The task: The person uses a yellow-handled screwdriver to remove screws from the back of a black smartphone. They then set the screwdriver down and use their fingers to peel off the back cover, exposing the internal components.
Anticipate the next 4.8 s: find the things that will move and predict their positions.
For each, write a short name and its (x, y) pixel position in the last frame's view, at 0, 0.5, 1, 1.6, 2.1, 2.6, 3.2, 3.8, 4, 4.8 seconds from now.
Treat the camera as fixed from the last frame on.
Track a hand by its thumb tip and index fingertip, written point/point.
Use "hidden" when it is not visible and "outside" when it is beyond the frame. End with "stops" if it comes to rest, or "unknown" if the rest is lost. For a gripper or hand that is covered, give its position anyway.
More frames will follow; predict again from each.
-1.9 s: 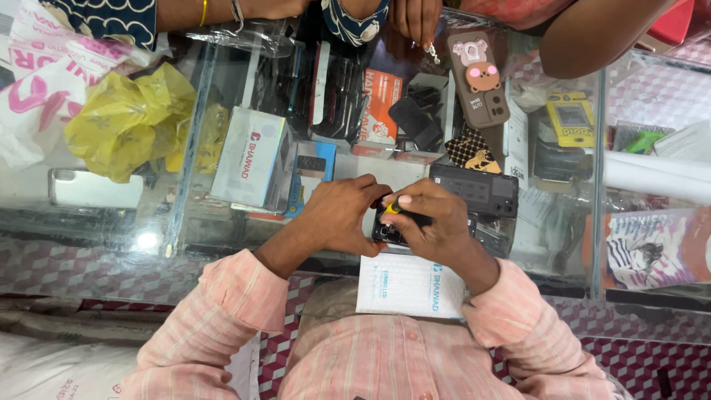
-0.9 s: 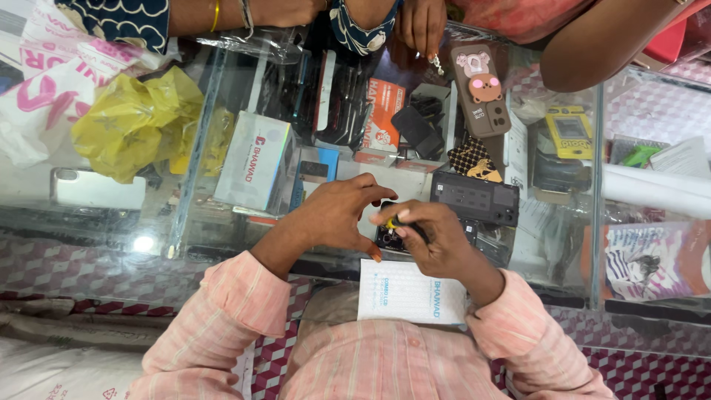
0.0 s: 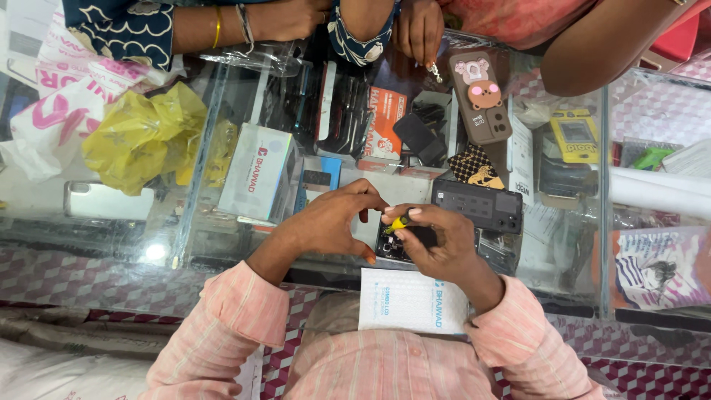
yellow-handled screwdriver: (399, 222) (403, 220) (444, 209) (435, 228) (410, 233) (376, 263) (380, 259) (385, 255) (386, 250) (397, 245)
left hand: (370, 265)/(386, 214) (370, 253)/(381, 220) (407, 228)/(404, 220) (399, 208)/(407, 198) (383, 268)/(408, 200) (369, 263)/(396, 196) (362, 263)/(385, 205) (384, 271)/(396, 205) (381, 267)/(401, 208) (381, 266)/(398, 212)
right hand: (399, 231)/(416, 210) (403, 230)/(419, 206) (445, 215)/(474, 200) (435, 236)/(468, 217) (407, 245)/(430, 221) (376, 270)/(378, 266) (363, 271)/(364, 263) (376, 269)/(383, 256) (386, 277)/(397, 251) (400, 252)/(406, 233)

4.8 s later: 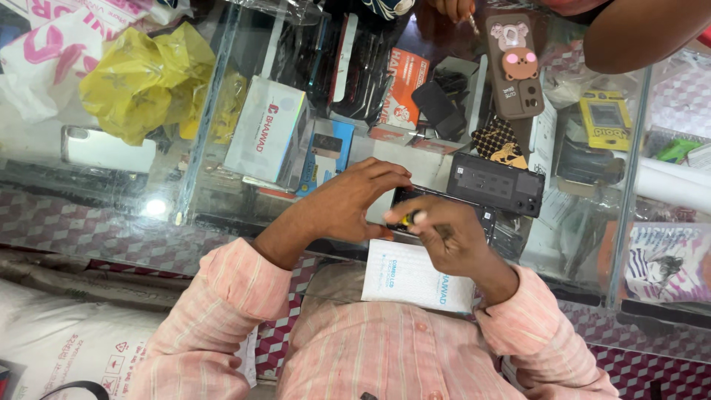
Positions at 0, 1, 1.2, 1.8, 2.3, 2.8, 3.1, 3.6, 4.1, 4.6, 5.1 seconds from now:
yellow-handled screwdriver: (408, 219) (413, 213) (425, 208) (441, 215) (428, 219) (408, 235) (394, 240) (395, 244) (397, 245) (417, 226) (414, 223)
left hand: (387, 239)/(411, 185) (387, 239)/(382, 214) (388, 241)/(383, 213) (380, 230)/(383, 226) (385, 225)/(386, 215) (380, 222)/(384, 209) (381, 227)/(381, 208) (468, 174)/(468, 167) (405, 170)/(419, 155) (385, 242)/(414, 181) (383, 238)/(409, 181)
right hand: (410, 227)/(419, 208) (410, 226)/(433, 204) (424, 216)/(454, 199) (438, 225)/(471, 204) (426, 229)/(451, 211) (401, 253)/(428, 247) (393, 252)/(405, 248) (389, 254)/(397, 253) (396, 249)/(404, 246) (416, 239)/(435, 221) (414, 245)/(437, 217)

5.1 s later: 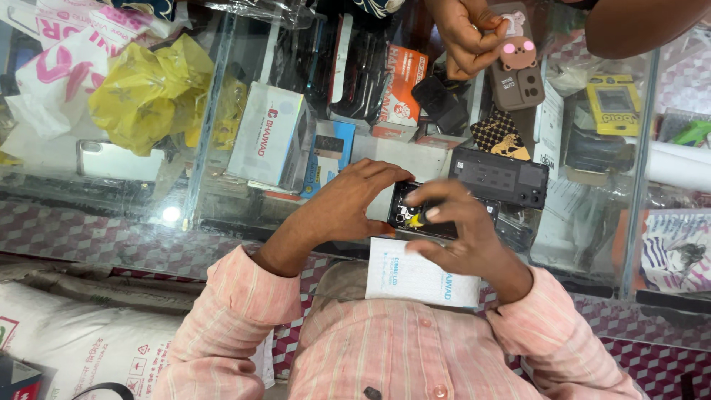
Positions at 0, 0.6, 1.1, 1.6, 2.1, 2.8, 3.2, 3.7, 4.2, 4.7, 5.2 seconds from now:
yellow-handled screwdriver: (417, 220) (424, 210) (454, 201) (450, 213) (437, 223) (420, 236) (422, 231) (434, 229) (432, 226) (442, 215) (454, 214)
left hand: (388, 236)/(411, 178) (390, 240)/(410, 185) (400, 236)/(402, 223) (403, 230)/(396, 222) (402, 220)/(402, 208) (453, 170)/(455, 159) (459, 171)/(460, 161) (396, 232)/(411, 194) (397, 241)/(425, 182) (400, 240)/(420, 190) (400, 243)/(413, 208)
right hand: (418, 241)/(440, 212) (421, 224)/(443, 198) (452, 211)/(487, 192) (447, 222)/(481, 202) (432, 232)/(453, 214) (414, 249)/(430, 240) (410, 244)/(437, 241) (436, 237)/(451, 226) (436, 234)/(455, 215) (431, 230)/(460, 207) (450, 222)/(481, 202)

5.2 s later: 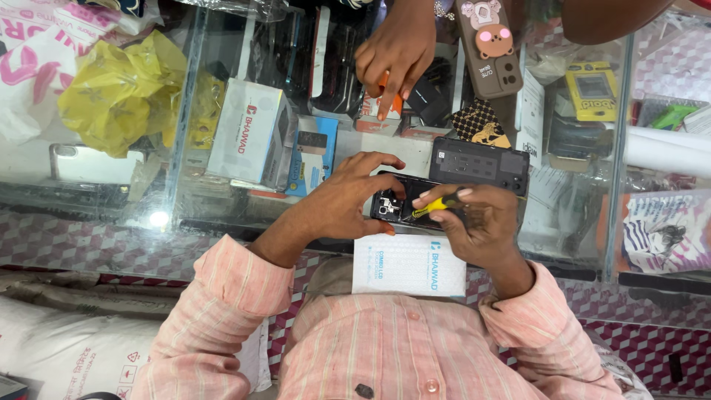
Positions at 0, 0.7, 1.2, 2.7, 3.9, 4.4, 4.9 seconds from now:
yellow-handled screwdriver: (438, 204) (534, 179) (539, 175) (532, 177) (528, 181) (504, 182) (445, 190)
left hand: (387, 236)/(398, 200) (437, 201)/(436, 192) (454, 180)/(456, 172) (384, 230)/(408, 167) (382, 235)/(410, 183) (379, 235)/(405, 176) (384, 232)/(406, 170)
right hand: (435, 212)/(463, 191) (532, 179)/(585, 180) (537, 176)/(587, 173) (532, 175)/(584, 168) (529, 179)/(580, 173) (503, 180)/(550, 170) (439, 201)/(480, 179)

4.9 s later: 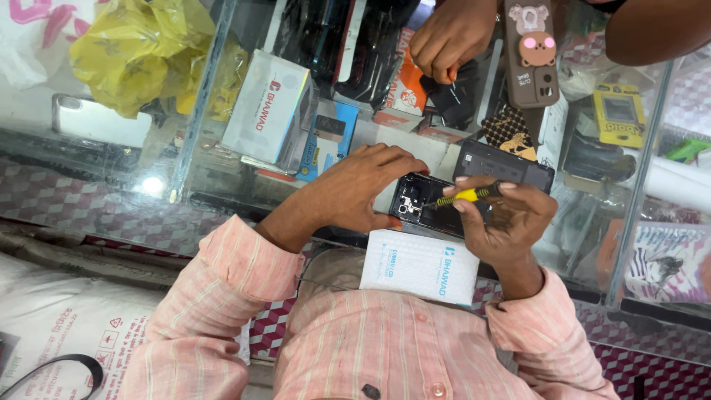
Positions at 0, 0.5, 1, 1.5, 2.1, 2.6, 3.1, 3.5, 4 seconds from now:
yellow-handled screwdriver: (464, 196) (465, 188) (444, 192) (442, 192) (433, 193) (419, 192) (422, 187) (430, 186) (475, 183)
black smartphone: (443, 207) (443, 207) (441, 205) (439, 205) (436, 205) (420, 206) (412, 202) (425, 206) (434, 207)
left hand: (393, 230)/(425, 169) (393, 230)/(424, 170) (394, 233)/(422, 167) (397, 233)/(420, 170) (413, 209)/(410, 177) (403, 206)/(406, 186) (392, 198)/(400, 183) (397, 211)/(404, 189) (429, 198)/(432, 188)
right hand: (456, 205)/(503, 188) (460, 196)/(499, 180) (440, 209)/(466, 186) (437, 201)/(464, 184) (436, 201)/(455, 185) (415, 199)/(435, 184) (404, 214)/(430, 188) (425, 194)/(448, 178) (472, 191)/(512, 179)

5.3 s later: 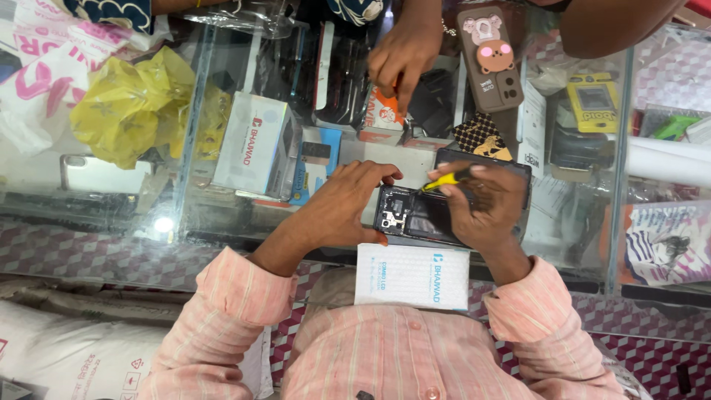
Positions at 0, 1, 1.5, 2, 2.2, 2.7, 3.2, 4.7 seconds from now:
yellow-handled screwdriver: (446, 180) (557, 191) (536, 213) (504, 224) (501, 223) (498, 221) (501, 221) hidden
black smartphone: (428, 217) (430, 221) (426, 221) (424, 219) (423, 218) (423, 218) (424, 217) (394, 211)
left hand: (384, 248)/(398, 175) (388, 252)/(398, 187) (381, 246)/(390, 186) (432, 257)/(446, 202) (427, 253)/(438, 205) (427, 252)/(438, 203) (430, 254)/(439, 199) (414, 239)/(426, 191)
right hand: (448, 186)/(478, 169) (559, 192)/(610, 184) (535, 214)/(594, 213) (499, 230)/(539, 226) (496, 228)/(536, 224) (496, 230)/(535, 224) (499, 227)/(537, 221) (435, 228)/(458, 214)

